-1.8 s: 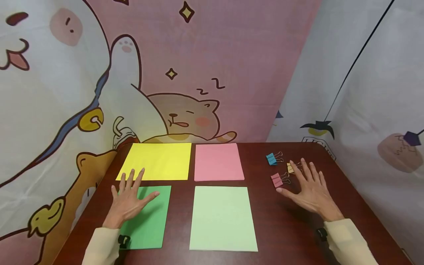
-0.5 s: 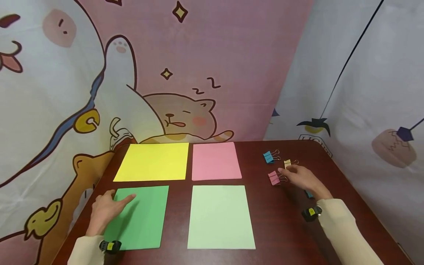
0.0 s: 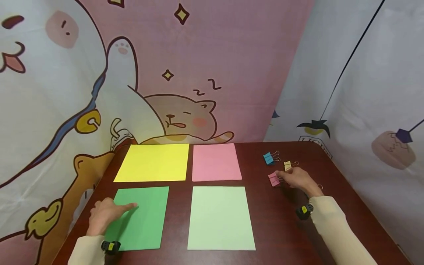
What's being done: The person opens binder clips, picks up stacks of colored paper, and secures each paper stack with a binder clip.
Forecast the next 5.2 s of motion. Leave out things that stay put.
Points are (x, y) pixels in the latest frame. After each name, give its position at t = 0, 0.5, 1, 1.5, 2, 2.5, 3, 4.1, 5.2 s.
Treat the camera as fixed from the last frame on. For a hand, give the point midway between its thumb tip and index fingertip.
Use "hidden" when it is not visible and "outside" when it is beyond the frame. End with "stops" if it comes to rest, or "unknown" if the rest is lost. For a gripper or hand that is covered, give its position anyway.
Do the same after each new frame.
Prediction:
green paper stack: (137, 217) (137, 217) (137, 217) (137, 217) (137, 217) (137, 216) (137, 216) (139, 211) (153, 196)
left hand: (130, 209) (129, 213) (129, 213) (128, 211) (127, 210) (128, 210) (126, 210) (124, 197) (136, 187)

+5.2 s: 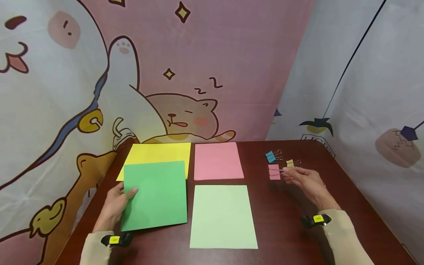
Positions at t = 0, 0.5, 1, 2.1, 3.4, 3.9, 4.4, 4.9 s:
green paper stack: (155, 195) (163, 188) (174, 184) (196, 179) (206, 178) (204, 180) (201, 180) (195, 181)
pink binder clip: (275, 172) (273, 169) (265, 169) (246, 169) (235, 171) (233, 173) (230, 175) (224, 175)
left hand: (138, 186) (146, 181) (158, 175) (180, 170) (189, 169) (187, 170) (184, 170) (179, 171)
right hand: (291, 169) (288, 167) (280, 166) (260, 165) (248, 168) (246, 170) (242, 171) (240, 172)

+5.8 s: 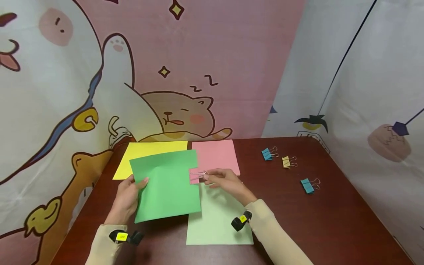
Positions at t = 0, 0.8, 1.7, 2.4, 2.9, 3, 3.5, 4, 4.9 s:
green paper stack: (166, 185) (145, 198) (138, 215) stops
pink binder clip: (195, 176) (174, 192) (166, 207) stops
left hand: (151, 176) (128, 186) (123, 203) (121, 207) (122, 196) (123, 192) (124, 177) (126, 168) (131, 160)
right hand: (210, 176) (188, 192) (179, 211) (178, 212) (185, 200) (189, 197) (214, 182) (244, 168) (286, 151)

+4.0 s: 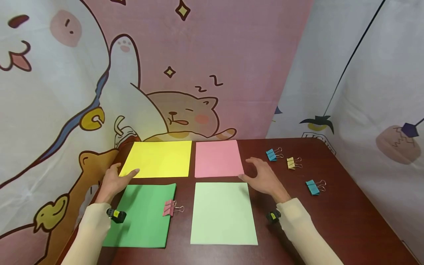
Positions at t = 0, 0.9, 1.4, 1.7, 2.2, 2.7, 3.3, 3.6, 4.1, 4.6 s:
left hand: (132, 167) (136, 159) (139, 160) (140, 161) (137, 163) (136, 163) (136, 163) (137, 163) (136, 164) (130, 163)
right hand: (249, 168) (291, 152) (302, 154) (304, 159) (301, 165) (299, 165) (301, 163) (303, 160) stops

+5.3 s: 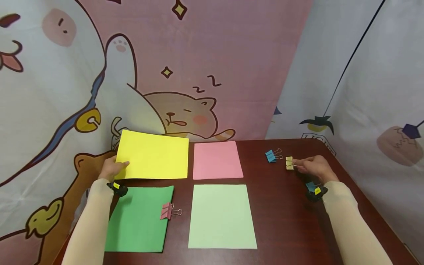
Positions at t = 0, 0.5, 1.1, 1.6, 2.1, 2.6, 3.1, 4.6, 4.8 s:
yellow paper stack: (152, 157) (152, 155) (160, 156) (168, 155) (177, 158) (184, 160) (189, 162) (198, 163) (198, 163)
yellow binder clip: (290, 163) (291, 163) (287, 163) (279, 162) (267, 162) (257, 163) (246, 163) (237, 163) (236, 162)
left hand: (128, 161) (128, 162) (136, 162) (145, 162) (152, 164) (158, 165) (162, 165) (170, 166) (170, 166)
right hand: (304, 162) (305, 162) (301, 162) (292, 162) (280, 162) (270, 163) (259, 162) (249, 164) (247, 162)

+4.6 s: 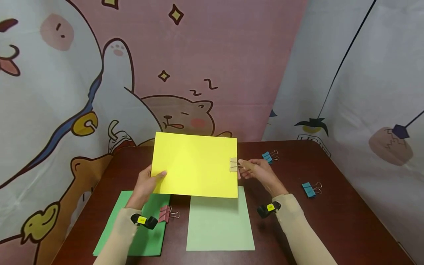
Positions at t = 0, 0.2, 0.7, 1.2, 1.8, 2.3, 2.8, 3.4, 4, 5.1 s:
yellow paper stack: (195, 165) (195, 165) (187, 163) (168, 160) (153, 161) (149, 165) stops
yellow binder clip: (234, 165) (233, 164) (224, 161) (203, 157) (186, 156) (181, 161) stops
left hand: (168, 168) (167, 168) (157, 166) (140, 165) (125, 166) (120, 167) (118, 171) (118, 173) (121, 165) (155, 161)
right hand: (245, 165) (244, 163) (235, 160) (213, 155) (196, 155) (189, 160) (186, 161) (187, 161) (191, 158) (237, 145)

